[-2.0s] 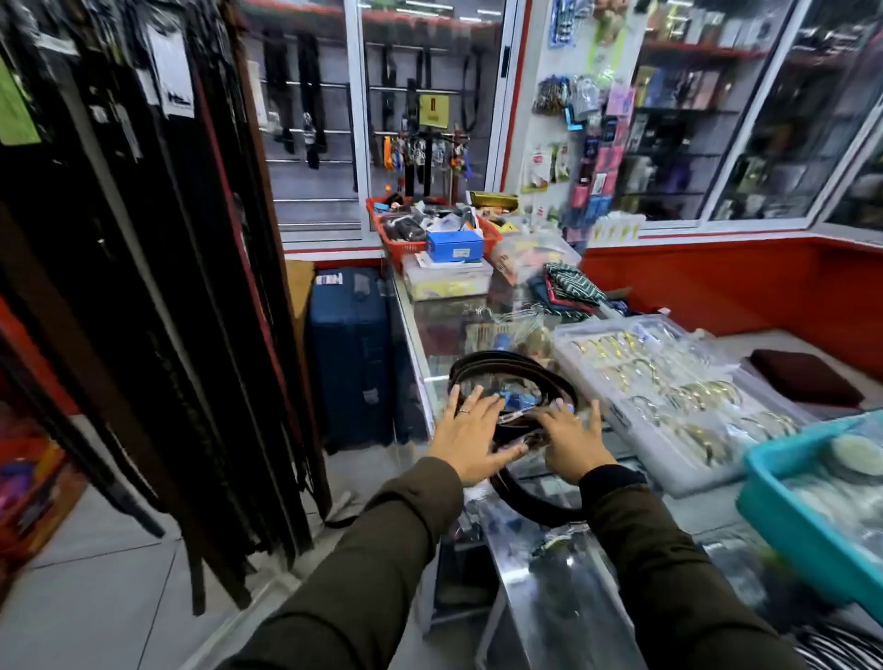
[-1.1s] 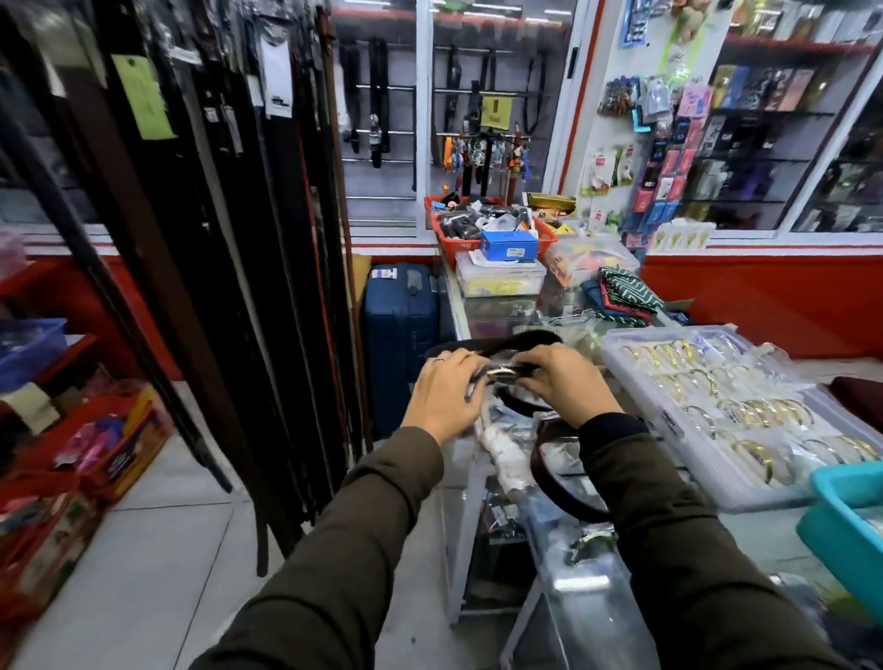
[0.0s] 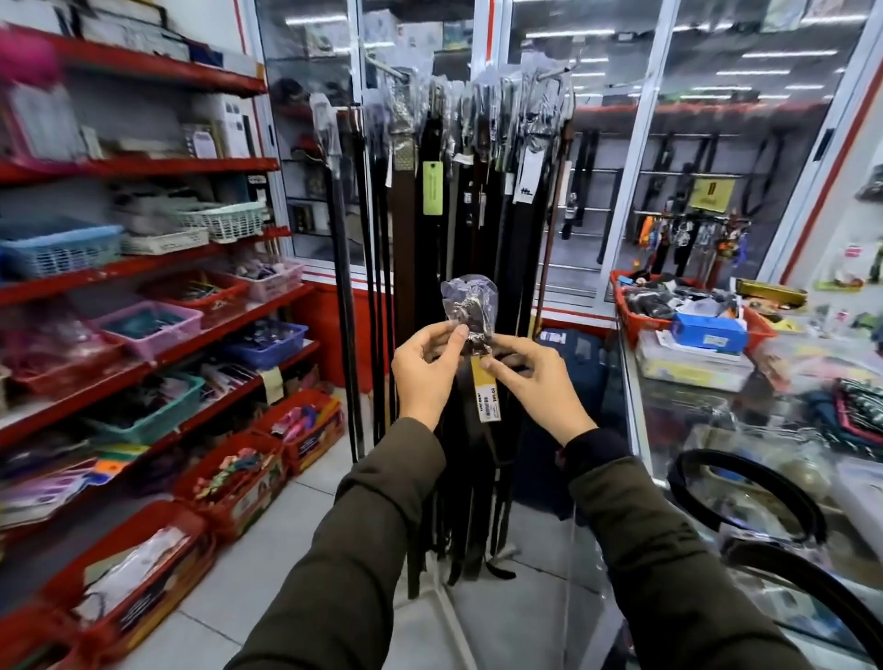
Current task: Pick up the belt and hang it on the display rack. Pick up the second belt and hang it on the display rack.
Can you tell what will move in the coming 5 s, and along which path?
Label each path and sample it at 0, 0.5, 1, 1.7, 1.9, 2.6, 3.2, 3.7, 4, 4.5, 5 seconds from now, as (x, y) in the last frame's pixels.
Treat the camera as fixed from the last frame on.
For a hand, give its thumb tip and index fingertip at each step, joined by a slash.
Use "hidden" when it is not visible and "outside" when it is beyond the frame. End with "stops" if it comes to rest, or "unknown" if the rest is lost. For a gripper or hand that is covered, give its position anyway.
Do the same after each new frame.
dark belt with plastic-wrapped buckle: (473, 345) (416, 234) (372, 119) (381, 132) (379, 136) (388, 154) stops
dark brown belt with silver buckle: (803, 594) (803, 594) (803, 594) (803, 594) (803, 594) (803, 594) (803, 594) (782, 641) (677, 553) (570, 462) (512, 375)
left hand: (463, 333)/(460, 329) (404, 236)/(404, 227) (359, 109)/(360, 109) (375, 127)/(375, 128) (375, 157)/(360, 125) (534, 353)/(526, 311) (794, 665)/(771, 573) (745, 644)/(736, 630) (649, 541)/(641, 506) (557, 445)/(555, 440) (500, 358)/(496, 349)
right hand: (482, 361)/(482, 334) (421, 240)/(424, 227) (378, 106)/(380, 106) (394, 129)/(394, 133) (420, 160)/(413, 148) (575, 353)/(588, 323) (827, 652)/(813, 605) outside (671, 599)/(680, 581) (568, 468)/(574, 455) (516, 378)/(518, 366)

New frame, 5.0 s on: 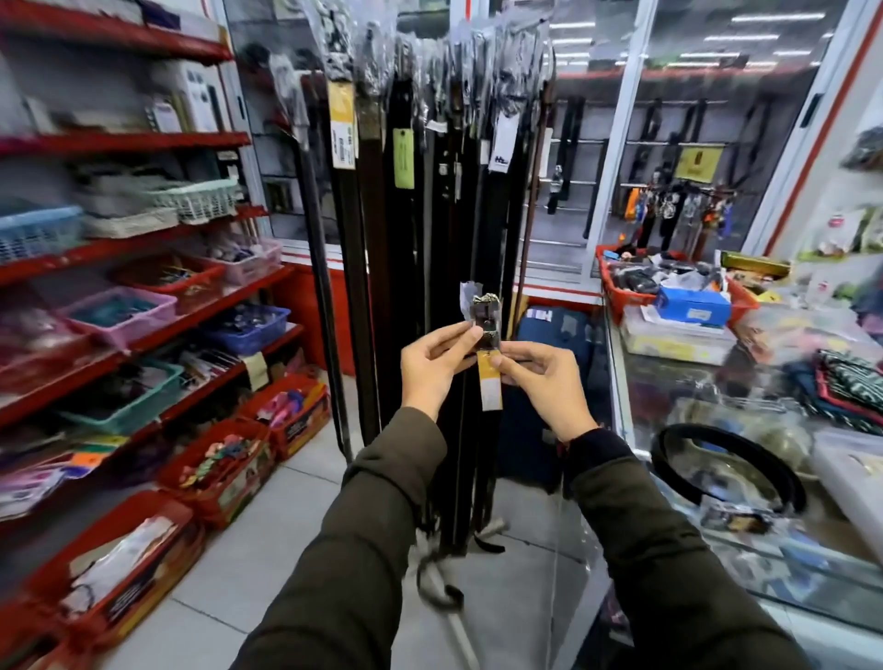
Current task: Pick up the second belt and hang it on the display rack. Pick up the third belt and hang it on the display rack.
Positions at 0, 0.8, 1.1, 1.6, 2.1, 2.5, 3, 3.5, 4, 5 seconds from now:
dark brown belt with silver buckle: (487, 356) (340, 74) (326, 74) (351, 105) stops
black belt with plastic-wrapped buckle: (726, 474) (726, 474) (726, 474) (726, 474) (726, 474) (726, 474) (726, 474) (716, 491) (618, 457) (495, 305)
left hand: (477, 338)/(473, 329) (327, 62)/(327, 64) (313, 58)/(313, 56) (341, 116)/(322, 82) (449, 234)/(446, 198) (554, 362)/(549, 333) (712, 500)/(702, 454) (688, 491)/(685, 490) (598, 444)/(602, 437) (484, 298)/(477, 292)
right hand: (493, 359)/(495, 347) (349, 79)/(354, 73) (333, 72)/(339, 71) (388, 113)/(380, 108) (490, 235)/(503, 202) (606, 383)/(623, 354) (743, 526)/(748, 482) (740, 518)/(735, 507) (637, 472)/(638, 468) (508, 315)/(511, 298)

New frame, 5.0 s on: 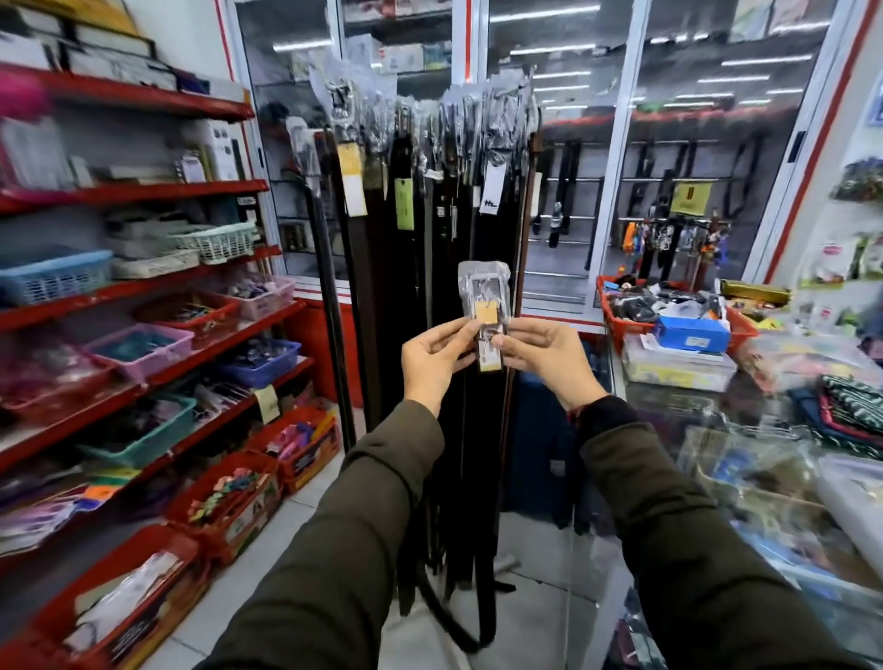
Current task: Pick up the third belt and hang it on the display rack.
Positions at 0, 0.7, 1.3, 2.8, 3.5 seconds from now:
black belt with plastic-wrapped buckle: (487, 334) (524, 155) (523, 148) (506, 155) (506, 155)
left hand: (474, 328)/(469, 323) (510, 146)/(504, 140) (513, 135)/(509, 134) (400, 156)/(390, 104) (346, 173)/(342, 131)
right hand: (497, 343)/(500, 327) (532, 158)/(535, 148) (530, 142)/(533, 142) (442, 165)/(452, 113) (376, 193)/(365, 134)

